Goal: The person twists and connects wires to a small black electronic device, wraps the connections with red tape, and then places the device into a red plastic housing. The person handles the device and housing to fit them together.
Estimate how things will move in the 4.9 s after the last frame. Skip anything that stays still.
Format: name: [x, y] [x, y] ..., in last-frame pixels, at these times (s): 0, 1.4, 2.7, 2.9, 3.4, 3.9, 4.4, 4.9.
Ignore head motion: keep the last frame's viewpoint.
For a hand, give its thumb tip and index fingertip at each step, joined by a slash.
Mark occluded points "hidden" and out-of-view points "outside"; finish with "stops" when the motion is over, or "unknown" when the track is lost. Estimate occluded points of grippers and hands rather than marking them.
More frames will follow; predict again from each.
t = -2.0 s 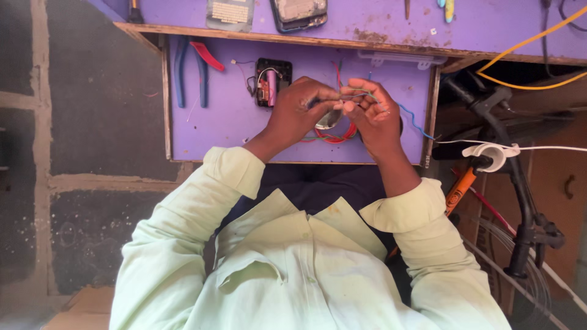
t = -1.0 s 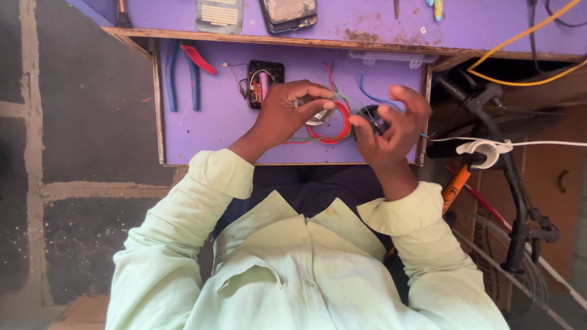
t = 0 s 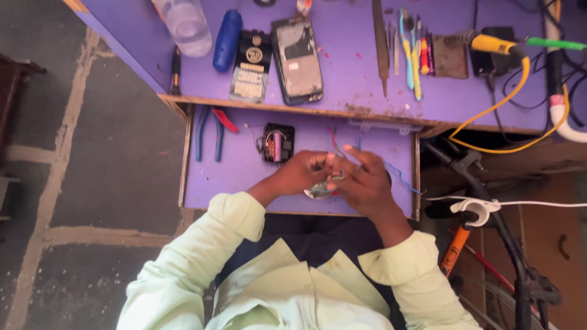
left hand: [328, 173]/[339, 172] [327, 163]/[332, 159] [326, 163]/[335, 168] [324, 164]/[329, 171] [329, 178]/[329, 181] [327, 185]/[333, 181] [328, 189]/[316, 184] [332, 180]/[328, 174]
right hand: [334, 183]/[338, 182] [334, 179]/[338, 169] [339, 171]/[340, 167] [326, 185]/[327, 180] [331, 185]/[332, 174] [337, 179]/[339, 176] [331, 185]/[335, 183] [342, 168]/[341, 176]

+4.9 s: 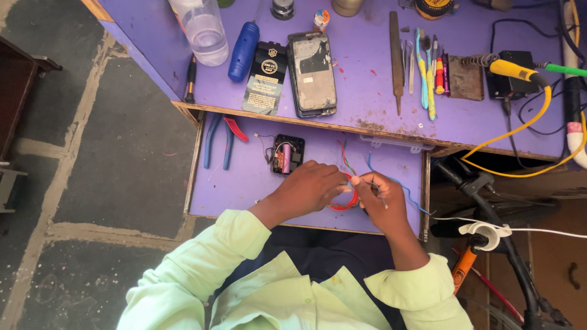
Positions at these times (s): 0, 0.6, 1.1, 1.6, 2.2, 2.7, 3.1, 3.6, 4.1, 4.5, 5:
silver lamp reflector with green wires: hidden hidden hidden hidden [310, 208] [316, 205] [321, 202] [316, 207] hidden hidden hidden
left hand: [344, 193]/[341, 186] [339, 187]/[342, 182] [344, 188]/[345, 181] [331, 183]/[345, 177] [342, 188]/[344, 182] [342, 183]/[341, 177] [343, 185]/[347, 183] [345, 186]/[347, 181] [341, 192]/[344, 184] [345, 192]/[338, 185] [347, 197]/[345, 190]
right hand: [354, 181]/[353, 189] [352, 185]/[348, 177] [359, 175]/[365, 174] [363, 191]/[357, 179] [364, 180]/[389, 160] [353, 187]/[357, 179] [347, 205]/[348, 187] [347, 189]/[352, 177] [355, 184]/[357, 184] [359, 184]/[363, 187] [357, 190]/[369, 196]

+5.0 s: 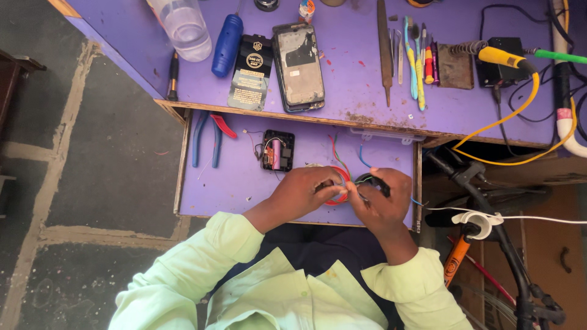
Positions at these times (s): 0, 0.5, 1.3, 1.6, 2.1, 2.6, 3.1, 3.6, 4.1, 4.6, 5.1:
silver lamp reflector with green wires: hidden [325, 199] [288, 168] [287, 176] [284, 179] hidden hidden hidden hidden hidden hidden
right hand: [349, 184]/[361, 190] [343, 189]/[353, 190] [356, 177]/[351, 171] [368, 182]/[353, 187] [357, 199]/[344, 190] [350, 187]/[350, 180] [353, 186]/[350, 188] [351, 190]/[344, 182] [355, 182]/[352, 180] [355, 194]/[345, 191] [354, 184]/[349, 179]

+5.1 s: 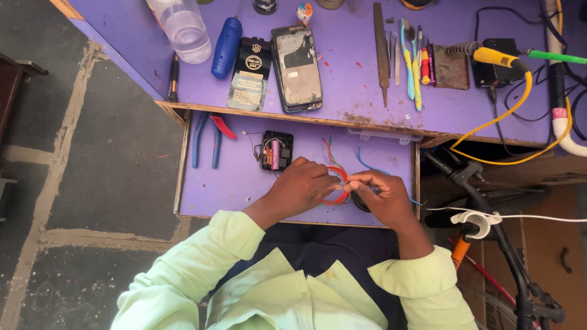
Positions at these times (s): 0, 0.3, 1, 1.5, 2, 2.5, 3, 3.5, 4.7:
silver lamp reflector with green wires: hidden hidden [322, 200] [327, 200] [331, 200] [336, 200] [339, 195] [412, 208] [389, 191]
round black plastic lamp housing: [366, 196] [366, 196] [366, 196] [366, 196] [366, 196] [366, 196] [366, 196] [366, 196] [338, 177]
left hand: [335, 192]/[335, 185] [336, 189]/[334, 187] [335, 193]/[339, 188] [336, 191]/[337, 184] [345, 205]/[343, 198] [343, 214]/[341, 188] [283, 161]/[267, 146] [347, 212]/[345, 193] [335, 181]/[331, 164]
right hand: [353, 184]/[348, 179] [357, 176]/[358, 175] [396, 162]/[381, 174] [380, 171]/[378, 163] [383, 175]/[401, 159] [375, 182]/[378, 175] [398, 182]/[402, 177] [493, 200]/[492, 186] [458, 174]/[453, 169]

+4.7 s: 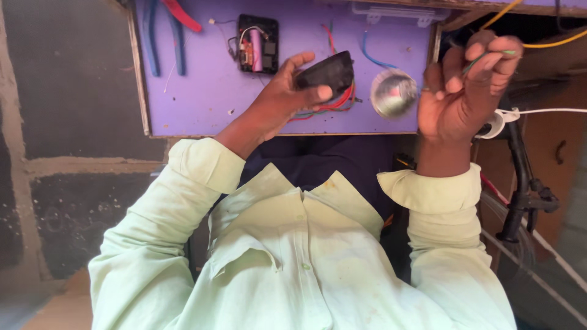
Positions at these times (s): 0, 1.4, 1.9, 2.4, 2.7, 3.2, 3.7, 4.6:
silver lamp reflector with green wires: [394, 93] hidden [324, 83] [320, 81] [324, 78] stops
round black plastic lamp housing: [327, 79] [327, 99] [332, 119] [331, 117] [343, 107] [339, 109] [337, 112] [337, 101]
left hand: [321, 87]/[317, 59] [291, 74]/[340, 97] [309, 83]/[333, 106] [300, 86]/[305, 90] [317, 109]/[316, 89] [321, 106]/[322, 100] [317, 109]/[319, 106] [316, 102]/[319, 99]
right hand: [497, 64]/[493, 57] [341, 93]/[354, 87] [330, 108]/[336, 99] [320, 111]/[329, 94] [330, 98]/[343, 82] [329, 99]/[351, 91] [325, 109]/[350, 96] [327, 110]/[325, 94]

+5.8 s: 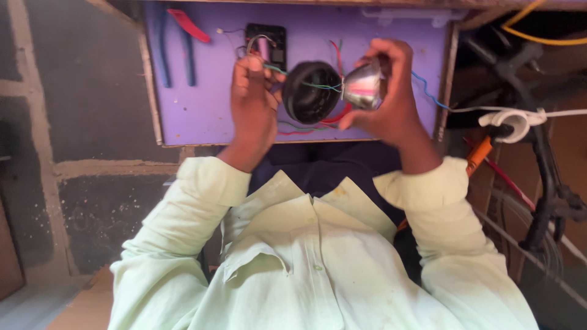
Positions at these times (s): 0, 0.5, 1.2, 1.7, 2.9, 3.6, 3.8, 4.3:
silver lamp reflector with green wires: [365, 84] [339, 92] [352, 111] [345, 96] [322, 98] [274, 66] [289, 69] [320, 92]
round black plastic lamp housing: [311, 93] [316, 91] [334, 108] [327, 94] [308, 97] [271, 68] [282, 71] [302, 92]
red plastic ring: [334, 105] [334, 105] [334, 105] [334, 105] [334, 105] [331, 88] [349, 65] [330, 90]
left hand: [254, 60]/[262, 60] [256, 66]/[268, 66] [289, 83]/[291, 58] [325, 135]/[323, 61] [314, 139]/[312, 60] [261, 88]/[266, 25] [277, 97]/[277, 31] [314, 124]/[311, 57]
right hand: [335, 126]/[373, 46] [309, 128]/[334, 60] [318, 152]/[339, 75] [345, 143]/[356, 77] [327, 129]/[329, 104] [314, 115]/[320, 108] [379, 78]/[371, 71] [364, 84]/[352, 63]

